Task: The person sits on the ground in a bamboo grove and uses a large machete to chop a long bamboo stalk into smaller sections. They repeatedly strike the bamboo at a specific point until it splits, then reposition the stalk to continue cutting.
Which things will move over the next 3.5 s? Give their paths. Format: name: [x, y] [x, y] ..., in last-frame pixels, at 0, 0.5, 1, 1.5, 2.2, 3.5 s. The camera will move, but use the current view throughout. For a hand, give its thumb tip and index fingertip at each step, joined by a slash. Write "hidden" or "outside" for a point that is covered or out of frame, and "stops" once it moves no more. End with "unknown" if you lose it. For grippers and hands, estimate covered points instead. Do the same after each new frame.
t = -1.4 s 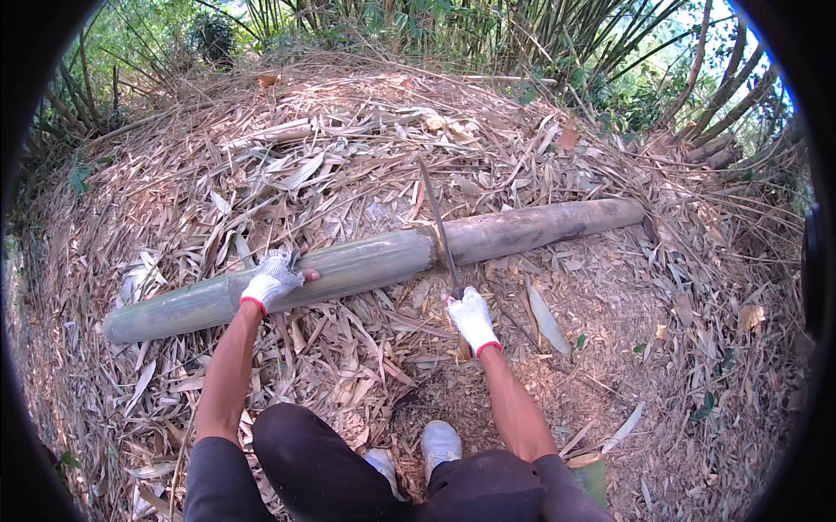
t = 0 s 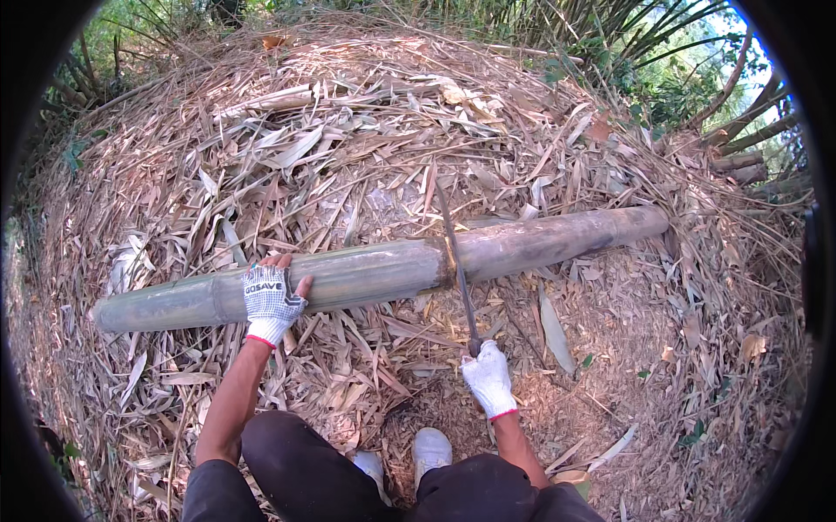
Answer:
machete: [458, 271] [705, 253] [509, 248] [459, 302] [459, 326] hidden
green bamboo section: [268, 288] [275, 283] [278, 274] [274, 277] [268, 279] [270, 297]
brown bamboo section: [562, 238] [554, 245] [572, 249] [573, 253] [573, 249] [587, 252]
left hand: [307, 279]/[285, 258] [315, 285]/[293, 260] [316, 298]/[292, 269] [315, 307]/[290, 279] [313, 327]/[290, 298] [288, 362]/[280, 345]
right hand: [466, 355]/[476, 353] [544, 281]/[559, 279] [487, 347]/[502, 341] [463, 364]/[472, 362] [462, 383]/[471, 380] [465, 262]/[477, 239]

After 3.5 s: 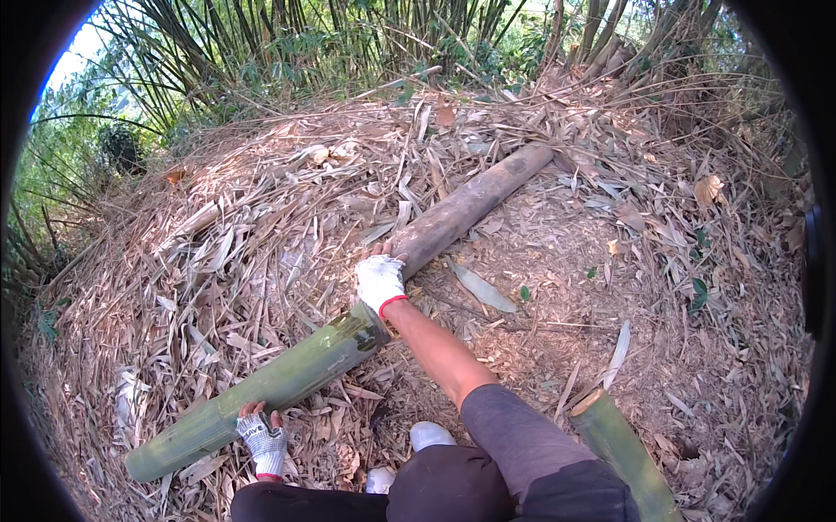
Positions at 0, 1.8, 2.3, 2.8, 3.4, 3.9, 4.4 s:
green bamboo section: [259, 394] [249, 365] stops
brown bamboo section: [464, 209] [680, 475] stops
left hand: [273, 418]/[261, 405] [286, 281]/[276, 277] [199, 354]/[194, 357] [208, 350]/[209, 352] [202, 348]/[201, 347] [321, 365]/[262, 313] [258, 353]/[264, 324]
right hand: [367, 273]/[369, 251] [738, 412]/[743, 410] [559, 314]/[567, 306] [590, 345]/[594, 331] [521, 306]/[525, 284] [343, 235]/[330, 216] [303, 399]/[298, 367]

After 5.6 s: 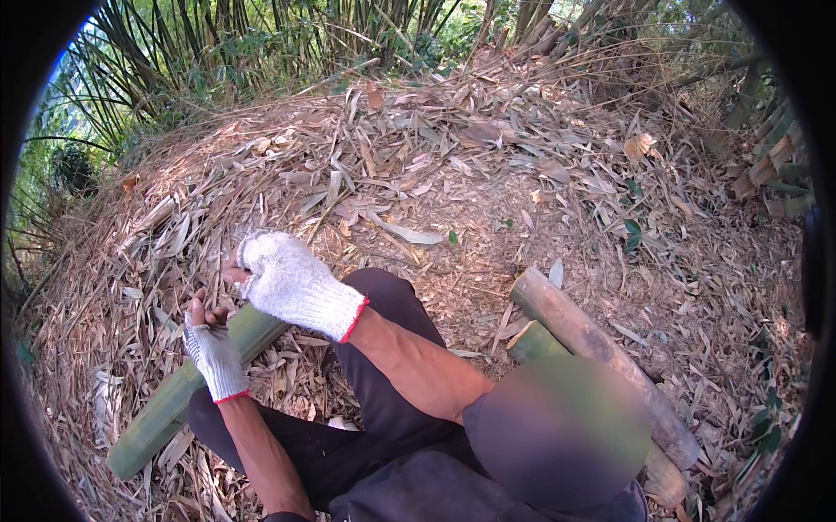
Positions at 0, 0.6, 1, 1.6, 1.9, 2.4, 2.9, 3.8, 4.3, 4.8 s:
left hand: [189, 301]/[197, 292] [187, 307]/[194, 296] [170, 314]/[179, 304] [171, 315]/[182, 301] [170, 313]/[183, 298] [166, 318]/[177, 303] [159, 324]/[171, 308] [156, 327]/[170, 307] [172, 312]/[186, 297] [305, 287]/[305, 275]
right hand: [231, 278]/[235, 272] [230, 288]/[236, 279] [256, 263]/[256, 255] [296, 228]/[295, 221] [299, 222]/[297, 216] [296, 224]/[293, 216] [293, 226]/[289, 216] [301, 217]/[299, 209] [282, 228]/[279, 214] [239, 341]/[226, 305]

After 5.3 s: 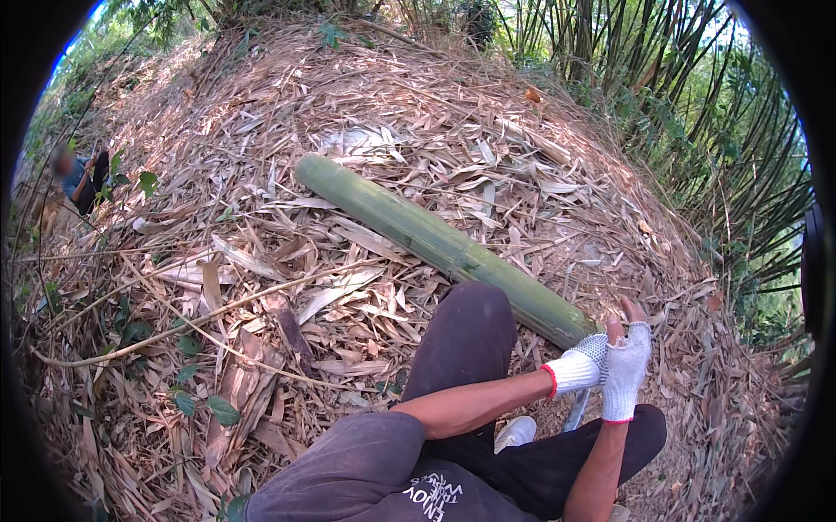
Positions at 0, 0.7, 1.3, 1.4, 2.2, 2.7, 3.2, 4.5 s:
green bamboo section: [447, 249] [447, 249] [447, 249] [447, 249] [447, 249] [447, 249] [454, 268] [452, 258]
left hand: [615, 364]/[616, 355] [621, 376]/[622, 369] [620, 375]/[623, 368] [620, 376]/[624, 370] [615, 343]/[619, 331] [378, 221]/[392, 223] [382, 245]/[394, 248] [439, 263]/[458, 259]
right hand: [614, 320]/[627, 301] [634, 322]/[637, 314] [632, 323]/[632, 316] [634, 324]/[634, 317] [643, 323]/[642, 314] [702, 366]/[701, 359] [594, 346]/[599, 357] [564, 429]/[594, 411]

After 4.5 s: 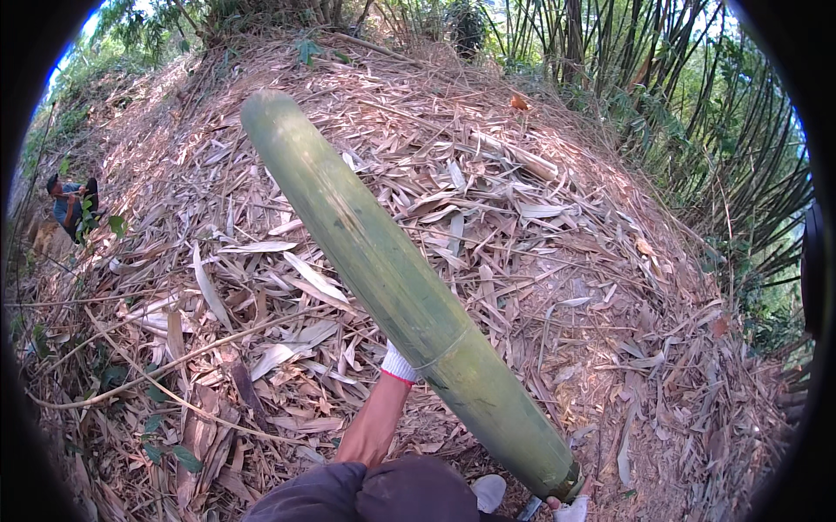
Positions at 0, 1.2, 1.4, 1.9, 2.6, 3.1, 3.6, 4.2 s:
machete: [529, 509] [529, 509] [529, 509] [529, 509] [529, 509] [529, 509] [557, 500] [536, 492]
green bamboo section: [408, 303] [508, 372] [507, 358] [517, 369] [471, 364] [451, 360] [450, 356] [422, 333]
left hand: [390, 312]/[412, 306] [510, 357]/[504, 337] [491, 336]/[489, 315] [388, 251]/[369, 251] [267, 207]/[276, 211] [453, 344]/[458, 304] [503, 389]/[508, 353] [504, 386]/[507, 354]
right hand: [537, 484]/[574, 462] [632, 447]/[645, 451] [648, 456]/[659, 460] [659, 443]/[657, 452] [654, 436]/[642, 445] [595, 429]/[600, 434] outside/[529, 516] [543, 491]/[558, 484]

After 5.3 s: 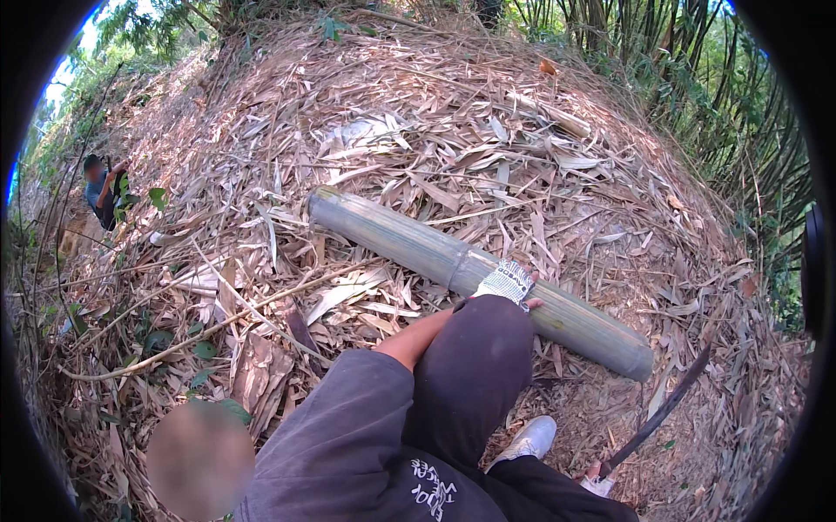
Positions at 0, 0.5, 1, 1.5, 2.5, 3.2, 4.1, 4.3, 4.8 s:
machete: [656, 418] [669, 372] [653, 362] [706, 335] [623, 373] [631, 376] [730, 345] [632, 381] [652, 377]
green bamboo section: [481, 275] [506, 290] [518, 297] stops
left hand: [540, 303]/[535, 274] [524, 296]/[521, 266] [510, 321]/[523, 273] [509, 314]/[520, 269] [502, 324]/[524, 271] stops
right hand: [599, 447]/[611, 441] [604, 433]/[613, 429] [599, 420]/[609, 419] [626, 406]/[639, 406] [587, 425]/[593, 430] [591, 421]/[592, 427] [634, 400]/[642, 401] [602, 417]/[611, 418] [603, 426]/[606, 431]

